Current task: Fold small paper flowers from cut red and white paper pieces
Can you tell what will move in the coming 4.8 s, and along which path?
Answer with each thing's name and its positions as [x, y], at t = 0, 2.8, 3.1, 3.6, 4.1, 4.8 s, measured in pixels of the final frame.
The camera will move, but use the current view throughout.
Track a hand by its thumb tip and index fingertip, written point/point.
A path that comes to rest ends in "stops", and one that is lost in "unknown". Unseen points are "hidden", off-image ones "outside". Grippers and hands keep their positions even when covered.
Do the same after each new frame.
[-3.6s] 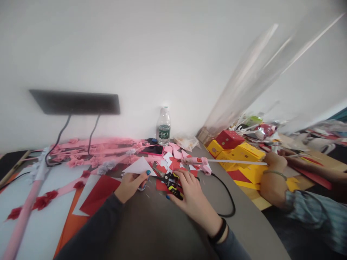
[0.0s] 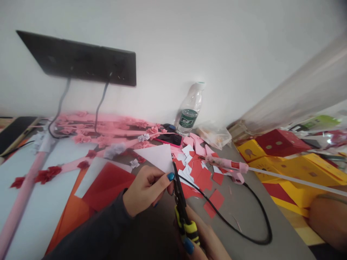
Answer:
white paper piece: [159, 158] [157, 161] [155, 159] [167, 173] [167, 176] [156, 168]
yellow and black scissors: hidden hidden [202, 192] [195, 195] stops
left hand: [178, 172]/[169, 198] [176, 172]/[165, 201] [173, 170]/[162, 195] [185, 191]/[167, 211] [181, 188]/[168, 202] [174, 168]/[162, 182]

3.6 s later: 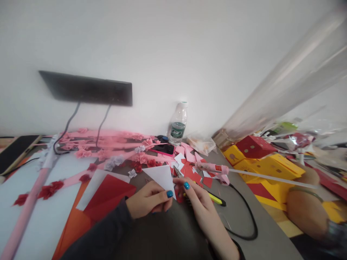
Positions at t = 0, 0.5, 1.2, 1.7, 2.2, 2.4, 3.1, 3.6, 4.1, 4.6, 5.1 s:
white paper piece: [162, 178] [162, 180] [153, 176] [151, 162] [153, 162] [157, 166] [159, 167] [159, 167] [160, 170] [156, 172] [155, 177]
left hand: [176, 191]/[164, 212] [172, 188]/[164, 205] [167, 173]/[159, 188] [158, 163]/[151, 173] [152, 160]/[157, 162] [156, 164]/[159, 162] [153, 164]/[157, 166] [154, 163]/[159, 163] [160, 167]/[159, 174] [157, 166]/[161, 171] [154, 166]/[157, 171]
right hand: [184, 183]/[175, 185] [171, 180]/[173, 188] [173, 166]/[174, 172] [159, 159]/[160, 165] [161, 164]/[166, 170] [167, 158]/[168, 164] [166, 159]/[164, 162] [164, 162]/[164, 163] [160, 163]/[163, 168] [161, 163]/[164, 169] [157, 167]/[163, 174]

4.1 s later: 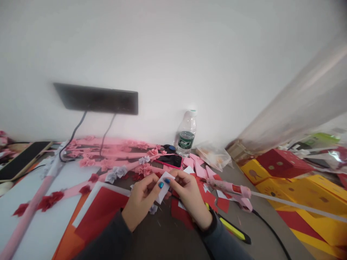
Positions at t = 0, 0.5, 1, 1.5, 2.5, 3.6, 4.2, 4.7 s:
white paper piece: [164, 186] [160, 188] [159, 195] [158, 197] [165, 191] [187, 174] [176, 182] [169, 189]
left hand: [165, 182]/[163, 191] [161, 181]/[166, 187] [158, 181]/[161, 187] [158, 182]/[159, 191] [167, 184]/[163, 198] [164, 190]/[157, 209] [165, 192]/[155, 203] [164, 184]/[157, 197]
right hand: [165, 178]/[168, 183] [166, 179]/[169, 185] [161, 183]/[168, 191] [162, 183]/[166, 191] [171, 174]/[176, 186] [190, 164]/[193, 175] [185, 166]/[188, 177] [173, 174]/[178, 185]

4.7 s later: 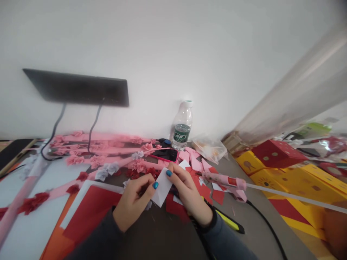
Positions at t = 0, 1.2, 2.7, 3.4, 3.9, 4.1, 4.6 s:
white paper piece: [162, 186] [165, 179] [160, 179] [158, 183] [156, 182] [156, 184] [155, 186]
left hand: [157, 181]/[151, 195] [163, 192]/[163, 175] [158, 181]/[153, 176] [157, 179]/[158, 182] [157, 180]/[156, 181] [157, 179]/[156, 180] [154, 178]/[155, 180]
right hand: [166, 170]/[172, 182] [157, 177]/[162, 181] [164, 173]/[163, 167] [157, 175]/[164, 182] [159, 173]/[162, 180] [158, 175]/[164, 180] [158, 176]/[163, 184]

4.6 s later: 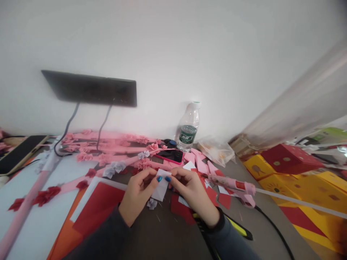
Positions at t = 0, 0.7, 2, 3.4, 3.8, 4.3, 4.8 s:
white paper piece: [161, 185] [158, 192] [158, 202] [175, 174] [162, 178] [160, 174] [160, 180]
left hand: [160, 177]/[161, 180] [158, 176]/[157, 187] [163, 181]/[160, 191] [149, 170]/[147, 182] [154, 172]/[155, 177] [159, 177]/[164, 176] [160, 182]/[159, 188]
right hand: [164, 175]/[169, 184] [161, 180]/[169, 189] [161, 184]/[171, 198] [181, 162]/[184, 175] [163, 178]/[160, 182] [166, 176]/[170, 184] [166, 174]/[169, 176]

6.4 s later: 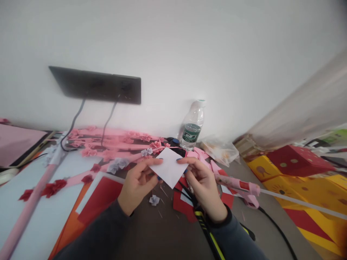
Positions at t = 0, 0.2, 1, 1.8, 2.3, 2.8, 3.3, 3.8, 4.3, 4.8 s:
left hand: [162, 174]/[161, 164] [158, 169]/[157, 169] [158, 175]/[170, 174] [163, 174]/[164, 173] [163, 173]/[161, 174] [162, 172]/[160, 171] [165, 176]/[161, 174] [164, 177]/[159, 171] [164, 177]/[164, 174] [168, 181]/[166, 170]
right hand: [181, 167]/[177, 164] [180, 167]/[177, 168] [176, 167]/[177, 170] [173, 172]/[173, 172] [170, 174]/[172, 175] [172, 170]/[172, 171] [168, 175]/[169, 174] [171, 173]/[173, 174] [168, 176]/[168, 175] [166, 173]/[172, 177]

